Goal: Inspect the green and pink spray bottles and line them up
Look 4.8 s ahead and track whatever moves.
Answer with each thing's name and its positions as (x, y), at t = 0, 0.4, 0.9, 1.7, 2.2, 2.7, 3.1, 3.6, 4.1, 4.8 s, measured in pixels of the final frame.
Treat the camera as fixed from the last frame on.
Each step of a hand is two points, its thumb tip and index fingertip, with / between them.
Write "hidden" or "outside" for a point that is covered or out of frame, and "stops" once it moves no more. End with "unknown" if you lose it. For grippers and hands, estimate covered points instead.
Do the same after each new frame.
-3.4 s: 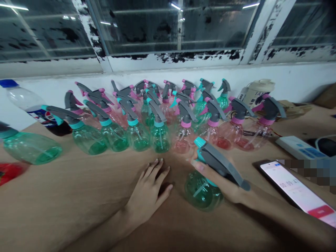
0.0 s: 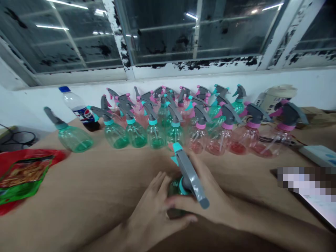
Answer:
green spray bottle with grey and teal trigger: (182, 189) (111, 173) (91, 146) (96, 136) (93, 135) stops
green spray bottle with grey and teal trigger: (114, 130) (114, 130) (114, 130) (114, 130) (114, 130) (115, 134) (105, 150) (172, 191) (214, 196) hidden
right hand: (164, 207)/(173, 150) (179, 199)/(179, 168) (177, 201)/(177, 194) (176, 206)/(177, 201) (177, 210)/(179, 205) (188, 215)/(189, 210) (185, 218)/(187, 210) (184, 207)/(184, 166) unknown

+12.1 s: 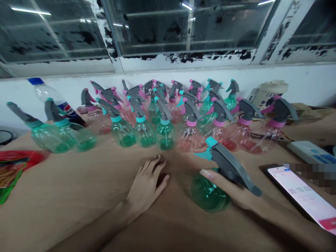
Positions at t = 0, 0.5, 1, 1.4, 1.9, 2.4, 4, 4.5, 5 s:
green spray bottle with grey and teal trigger: (212, 180) (183, 196) (103, 212) (80, 163) (93, 137) (95, 131) stops
green spray bottle with grey and teal trigger: (121, 127) (121, 127) (121, 127) (121, 127) (121, 127) (121, 127) (174, 194) (211, 202) (217, 192)
left hand: (167, 176)/(167, 165) (192, 233)/(178, 178) unknown
right hand: (203, 170)/(206, 165) (164, 192)/(171, 161) outside/(118, 164) (141, 215)/(149, 174) (160, 222)/(161, 188) (165, 222)/(163, 190) (159, 210)/(165, 161) unknown

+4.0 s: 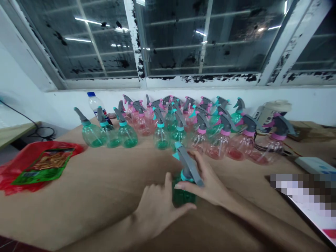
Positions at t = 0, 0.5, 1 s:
green spray bottle with grey and teal trigger: (185, 184) (217, 194) (221, 182)
left hand: (194, 205)/(171, 182) (220, 227)/(201, 190) (186, 184)/(184, 165)

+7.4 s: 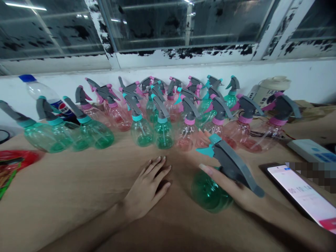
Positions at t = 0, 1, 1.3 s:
left hand: (169, 184)/(171, 168) (169, 184)/(171, 168) (171, 191)/(173, 173)
right hand: (207, 166)/(203, 149) (207, 167)/(205, 162) (208, 181)/(205, 145)

